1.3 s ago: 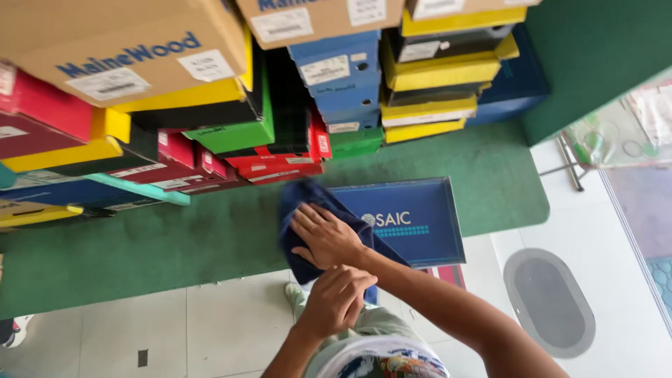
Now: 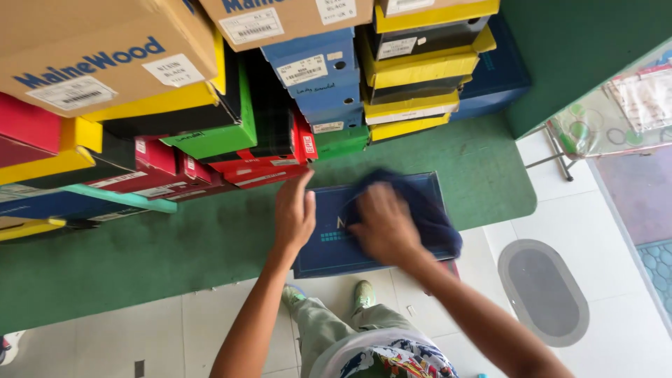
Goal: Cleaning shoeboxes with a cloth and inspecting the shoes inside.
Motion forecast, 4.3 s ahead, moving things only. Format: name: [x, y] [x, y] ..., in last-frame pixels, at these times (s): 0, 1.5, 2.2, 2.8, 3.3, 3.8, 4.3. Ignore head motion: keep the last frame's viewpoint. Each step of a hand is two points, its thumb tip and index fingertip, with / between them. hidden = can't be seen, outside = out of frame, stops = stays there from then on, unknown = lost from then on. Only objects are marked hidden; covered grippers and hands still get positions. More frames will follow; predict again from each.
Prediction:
dark blue cloth: [407, 213] [356, 205] [321, 216] [315, 180] [390, 220] [337, 212] [364, 214]
left hand: [314, 193]/[315, 174] [256, 197]/[254, 176] [291, 238]/[280, 216] [276, 237]/[271, 217] [280, 239]/[276, 221] [264, 247]/[270, 222] [276, 241]/[271, 221]
right hand: [351, 231]/[363, 202] [320, 257]/[309, 247] [325, 265]/[322, 229] [316, 218]/[311, 196] [332, 290]/[315, 259] [298, 252]/[284, 214] [357, 208]/[353, 195]

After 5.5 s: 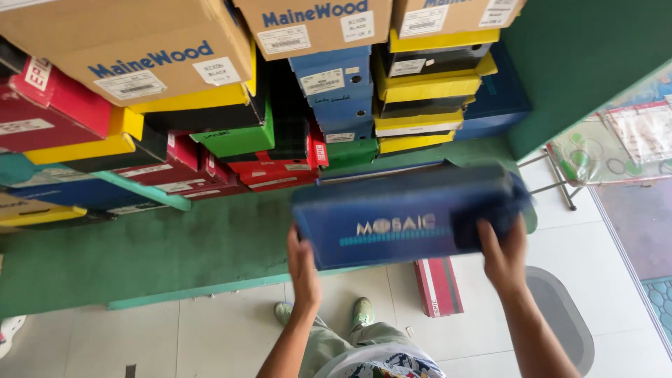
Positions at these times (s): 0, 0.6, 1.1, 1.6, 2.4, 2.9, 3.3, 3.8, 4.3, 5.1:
dark blue cloth: [494, 215] [295, 292] [381, 311] [472, 319] [429, 258] [424, 246] [477, 227] [380, 248] [409, 240] [378, 285]
blue Mosaic shoebox lid: [404, 217] [212, 304] [229, 250] stops
tan strappy sandal: hidden [381, 221] [381, 221] [394, 220] [423, 230] [399, 229] [394, 238] [413, 229] [390, 256] [384, 223]
left hand: [305, 245]/[299, 220] [151, 365]/[138, 342] [206, 284]/[182, 275] [357, 214]/[365, 204] [400, 297]/[386, 255] [401, 292]/[370, 239] [380, 284]/[357, 234] [384, 285]/[356, 235] [384, 289]/[357, 239] [350, 263]/[372, 252]
right hand: [484, 223]/[491, 209] [320, 296]/[283, 293] [415, 305]/[400, 283] outside/[454, 364] [426, 252]/[424, 241] [397, 282]/[400, 247] [474, 213]/[488, 187] [388, 274]/[392, 262] [435, 217]/[437, 218] [374, 306]/[386, 304]

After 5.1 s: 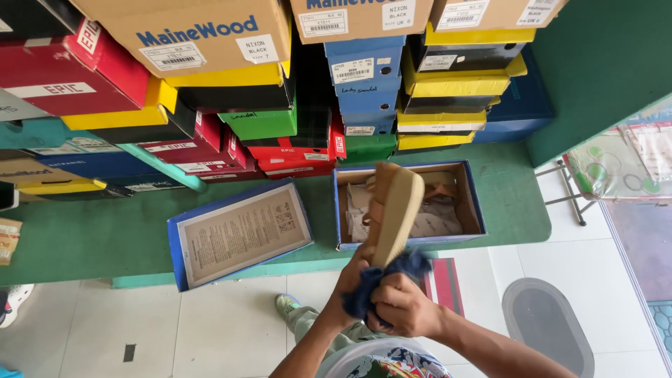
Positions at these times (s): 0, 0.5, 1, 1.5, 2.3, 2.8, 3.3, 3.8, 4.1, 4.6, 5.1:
dark blue cloth: [383, 281] [427, 227] [456, 217] [425, 284] [389, 264] [391, 266] [406, 265] [403, 274] [392, 255] [406, 250] [514, 255]
tan strappy sandal: [393, 220] [406, 231] [417, 259] [441, 210] [337, 215] [370, 258] [367, 264] [371, 272] [389, 256] [403, 277] [414, 216]
left hand: [356, 258]/[379, 248] [375, 276]/[382, 262] [376, 274]/[421, 285] [411, 260]/[394, 219] [317, 223]/[353, 213] [346, 251]/[364, 237] [339, 248]/[367, 242] [347, 256]/[367, 251] [389, 286]/[355, 231] [399, 287]/[375, 246] [421, 226]/[420, 197]
right hand: [378, 302]/[390, 301] [408, 258]/[413, 261] [475, 204]/[458, 208] [414, 280]/[423, 260] [396, 296]/[390, 267] [390, 255]/[396, 249] [421, 261]/[415, 243] [416, 282]/[405, 268] [396, 260]/[389, 237] [410, 248]/[411, 237] [532, 237]/[519, 235]

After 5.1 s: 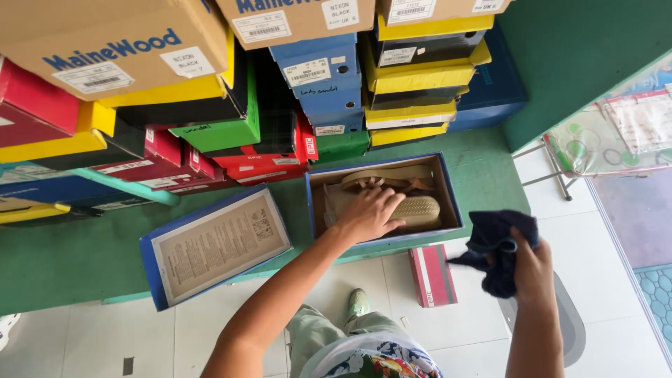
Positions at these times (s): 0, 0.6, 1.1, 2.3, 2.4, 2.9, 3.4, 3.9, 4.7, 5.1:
dark blue cloth: [498, 249] [501, 245] [484, 218] [470, 147] [448, 150] [440, 146] [454, 256] [462, 209] [466, 319] [459, 192]
blue shoebox base: [383, 202] [383, 202] [383, 202] [387, 204] [382, 205] [386, 206] [391, 206] [397, 210] [400, 215] [396, 211]
left hand: [404, 223]/[401, 193] [362, 224]/[368, 202] [324, 225]/[318, 200] [353, 259]/[369, 241] [358, 256]/[378, 233] [358, 254]/[373, 223] [353, 254]/[374, 226] [410, 271]/[420, 241] [486, 284]/[483, 272] [373, 203]/[367, 167]
right hand: [515, 229]/[502, 228] [517, 225]/[517, 213] [497, 204]/[497, 197] [401, 150]/[418, 159] [375, 153]/[386, 151] [401, 159]/[420, 165] [474, 249]/[465, 239] [488, 201]/[477, 174] [458, 337]/[487, 301] [473, 177]/[471, 168]

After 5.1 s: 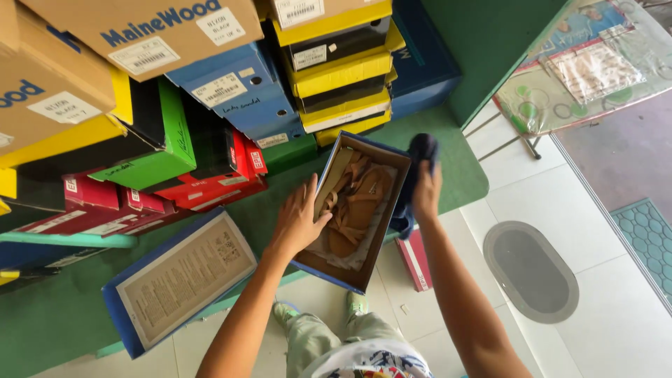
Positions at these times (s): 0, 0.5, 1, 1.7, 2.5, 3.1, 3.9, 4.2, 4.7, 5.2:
dark blue cloth: [416, 181] [412, 206] [387, 262] [395, 235] [432, 297] [424, 269] [408, 241] [452, 240] [427, 273] [426, 245]
blue Mosaic shoebox lid: [182, 281] [182, 281] [182, 281] [182, 281] [182, 281] [182, 281] [175, 285] [176, 321] [344, 224] [345, 202]
blue shoebox base: [352, 213] [354, 215] [349, 210] [351, 209] [378, 223] [351, 221] [242, 272] [262, 252] stops
left hand: [328, 210]/[314, 175] [327, 206]/[325, 183] [323, 201]/[323, 181] [322, 195]/[324, 177] [323, 224]/[345, 213] [362, 249]/[361, 246] [213, 307]/[193, 289] [180, 361]/[171, 334] [308, 196]/[318, 174] [338, 162]/[328, 157]
right hand: [425, 164]/[423, 155] [417, 196]/[396, 186] [394, 266]/[385, 249] [406, 198]/[394, 186] [452, 296]/[441, 280] [442, 251]/[421, 243] [413, 211]/[430, 212] [478, 197]/[470, 205] [440, 210]/[433, 216] [421, 194]/[429, 199]

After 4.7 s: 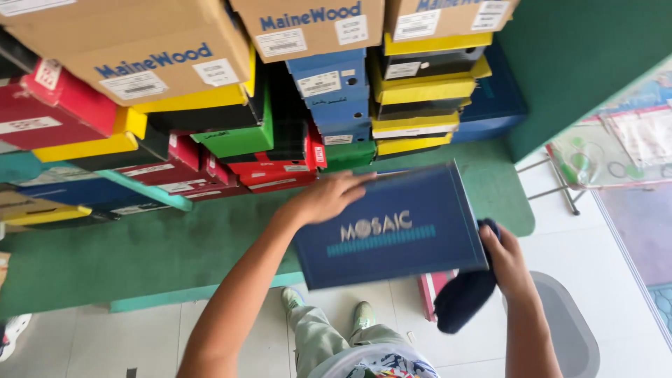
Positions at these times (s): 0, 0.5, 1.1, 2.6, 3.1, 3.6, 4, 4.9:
dark blue cloth: [467, 286] [465, 261] [479, 247] [515, 195] [515, 195] [515, 195] [515, 195] [524, 159]
blue Mosaic shoebox lid: [388, 226] [387, 209] [387, 205] hidden [508, 211] [531, 154] [516, 78] [514, 70]
blue shoebox base: [394, 178] [394, 178] [394, 178] hidden [514, 217] [536, 165] [520, 102] [513, 97]
left hand: [364, 192]/[376, 174] [389, 169]/[378, 164] [377, 173]/[372, 159] unknown
right hand: [485, 229]/[475, 235] [464, 212]/[470, 220] [480, 211]/[485, 217] unknown

